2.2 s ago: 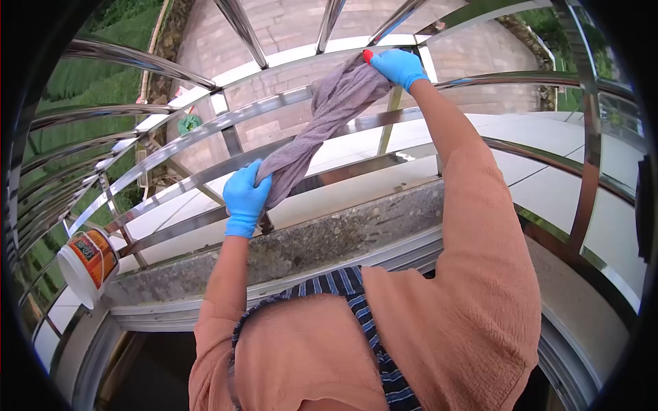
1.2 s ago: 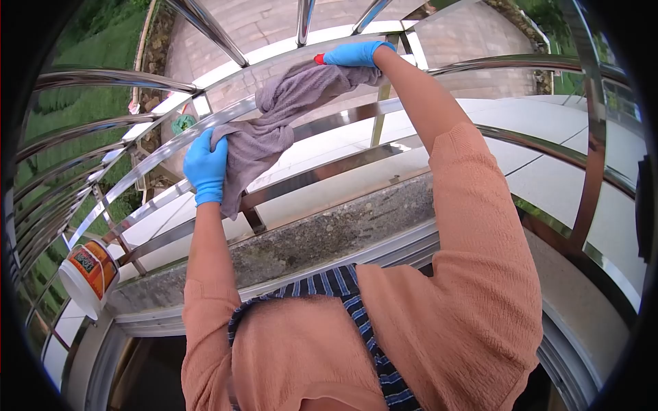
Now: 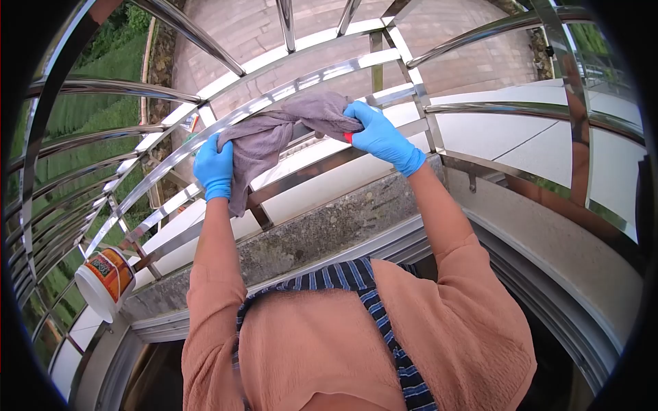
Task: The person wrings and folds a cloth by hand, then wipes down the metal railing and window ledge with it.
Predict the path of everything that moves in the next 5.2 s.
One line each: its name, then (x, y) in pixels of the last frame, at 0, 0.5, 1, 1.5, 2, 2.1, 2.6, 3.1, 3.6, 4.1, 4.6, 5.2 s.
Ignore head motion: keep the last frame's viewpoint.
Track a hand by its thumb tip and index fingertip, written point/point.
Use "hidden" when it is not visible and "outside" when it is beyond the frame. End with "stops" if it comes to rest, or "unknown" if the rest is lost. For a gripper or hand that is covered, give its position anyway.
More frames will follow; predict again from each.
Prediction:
grey-purple cloth: (280, 125) (296, 128) (301, 133) (310, 126) (288, 139) (310, 144) (308, 183) (294, 174) (327, 155) (340, 192) (294, 154) (245, 176)
left hand: (227, 141)/(219, 134) (227, 141)/(217, 135) (227, 141)/(218, 134) (224, 144)/(217, 134) (111, 149)/(121, 132) (123, 151)/(133, 135) (189, 212)/(196, 195) (125, 265)/(128, 234) (227, 257)/(228, 245) (221, 284)/(211, 268) (210, 233)/(200, 214) (219, 218)/(210, 197)
right hand: (344, 135)/(346, 125) (362, 169)/(367, 145) (379, 175)/(387, 167) (428, 114)/(439, 111) (422, 117)/(406, 108) (437, 115)/(411, 102) (340, 169)/(344, 142) (391, 137)/(384, 117) (414, 144)/(399, 126) (473, 143)/(467, 129) (351, 109)/(353, 74) (255, 163)/(252, 157)

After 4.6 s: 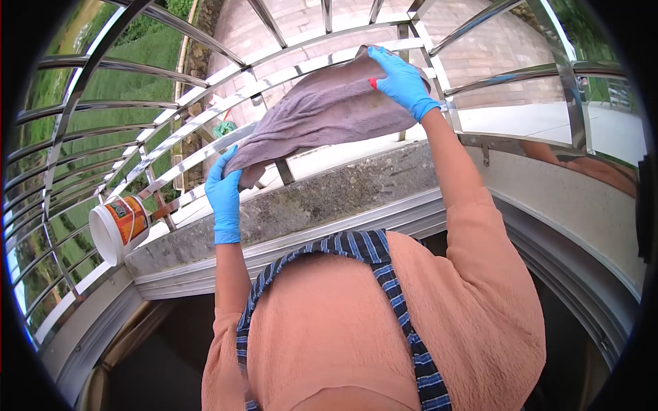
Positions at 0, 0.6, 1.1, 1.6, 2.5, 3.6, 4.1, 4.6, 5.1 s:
grey-purple cloth: (324, 108) (277, 127) (343, 109) (280, 128) (376, 94) (368, 119) (296, 156) (397, 125) (326, 146)
left hand: (236, 169)/(230, 151) (248, 154)/(243, 135) (324, 164)/(327, 144) (263, 150)/(257, 135) (339, 117)/(340, 105) (330, 191)/(331, 171) (291, 200)/(285, 182) (379, 159)/(386, 141) (304, 188)/(299, 168)
right hand: (377, 80)/(379, 50) (287, 121)/(285, 117) (388, 83)/(388, 79) (284, 115)/(285, 112) (416, 72)/(415, 72) (392, 122)/(394, 113) (300, 149)/(299, 141) (423, 104)/(421, 106) (338, 134)/(333, 123)

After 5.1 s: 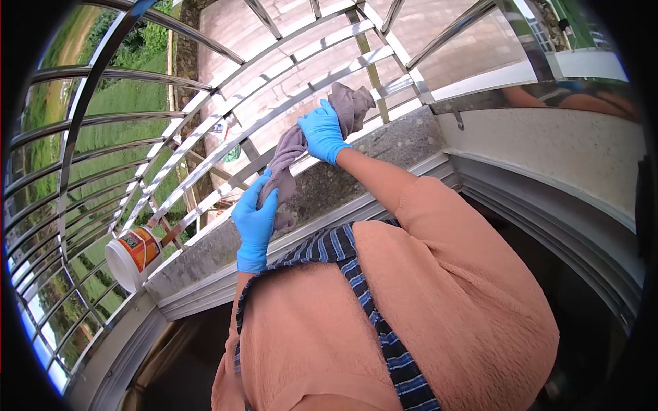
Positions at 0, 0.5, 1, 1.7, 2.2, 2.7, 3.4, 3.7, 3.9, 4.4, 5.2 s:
grey-purple cloth: (293, 147) (280, 157) (318, 143) (250, 207) (292, 175) (300, 150) (309, 147) (320, 157) (254, 199) (208, 245) (230, 220)
left hand: (274, 192)/(265, 173) (272, 203)/(260, 185) (302, 206)/(296, 187) (260, 252)/(245, 243) (284, 239)/(271, 224) (296, 206)/(285, 189) (302, 202)/(295, 184) (282, 209)/(278, 190) (212, 226)/(214, 197) (152, 252)/(160, 207) (169, 274)/(173, 228)
right hand: (308, 132)/(301, 124) (304, 132)/(285, 126) (349, 114)/(339, 97) (262, 195)/(246, 186) (313, 138)/(313, 135) (305, 137)/(302, 130) (315, 125)/(316, 118) (355, 110)/(343, 103) (325, 141)/(314, 126) (292, 157)/(287, 134) (338, 127)/(333, 118)

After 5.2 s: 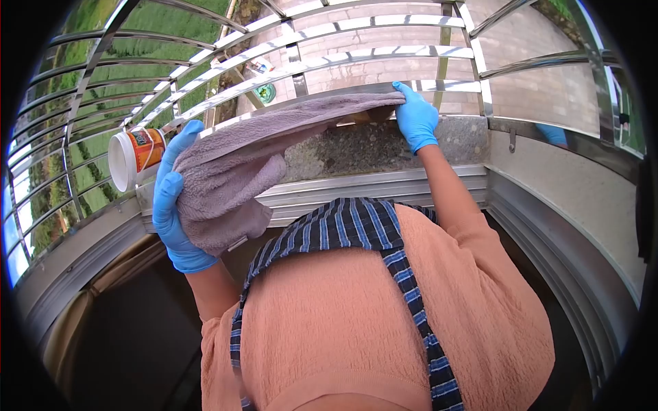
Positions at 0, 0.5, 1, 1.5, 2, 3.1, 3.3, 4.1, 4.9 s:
grey-purple cloth: (262, 144) (395, 123) (308, 134) (379, 108) (349, 114) (406, 101) (402, 109) (398, 89) (358, 93)
left hand: (173, 171)/(200, 121) (350, 153)/(353, 127) (282, 154)/(278, 133) (316, 147)/(315, 126) (302, 150)/(299, 131) (353, 127)/(356, 109) (339, 142)/(343, 121) (297, 150)/(297, 128) (300, 152)/(300, 129)
right hand: (402, 102)/(400, 91) (454, 82)/(457, 86) (337, 86)/(331, 84) (433, 83)/(438, 88) (413, 78)/(403, 76) (449, 83)/(451, 78) (468, 87)/(459, 76) (445, 64)/(450, 53) (414, 43)/(403, 40)

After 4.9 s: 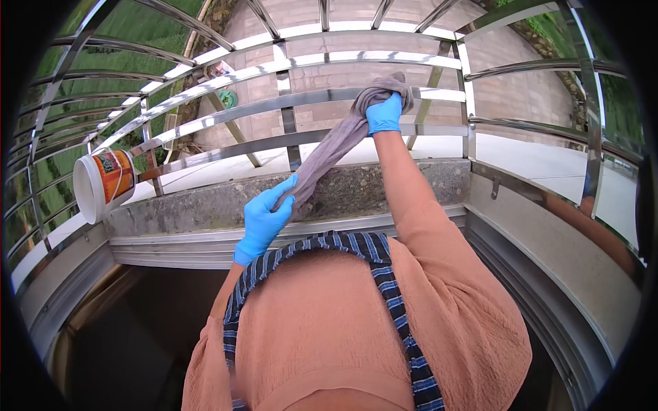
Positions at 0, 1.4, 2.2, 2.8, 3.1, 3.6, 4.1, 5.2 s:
grey-purple cloth: (344, 136) (304, 141) (361, 137) (304, 145) (306, 139) (368, 114) (389, 100) (386, 106)
left hand: (291, 199)/(291, 177) (279, 202)/(275, 182) (309, 194)/(314, 173) (275, 205)/(272, 186) (273, 203)/(269, 184) (283, 192)/(282, 168) (328, 165)/(335, 139) (356, 162)/(368, 142)
right hand: (399, 82)/(389, 77) (302, 111)/(301, 95) (429, 89)/(427, 88) (322, 106)/(320, 100) (346, 108)/(335, 104) (451, 92)/(439, 80) (436, 54)/(425, 47) (442, 68)/(444, 71)

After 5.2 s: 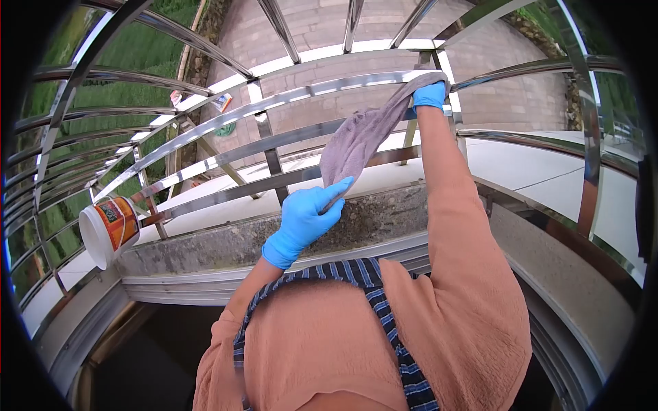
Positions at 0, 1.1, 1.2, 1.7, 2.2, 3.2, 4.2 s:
grey-purple cloth: (365, 134) (312, 149) (307, 150) (294, 157) (286, 173) (153, 280) (288, 202)
left hand: (337, 202)/(345, 183) (282, 225)/(279, 205) (280, 225)/(278, 205) (276, 227)/(273, 207) (238, 237)/(228, 216) (262, 202)/(239, 178) (226, 262)/(218, 240)
right hand: (421, 79)/(424, 82) (335, 82)/(324, 79) (318, 85)/(306, 85) (282, 99)/(270, 103) (342, 116)/(328, 116) (150, 282)/(128, 246) (382, 122)/(366, 119)

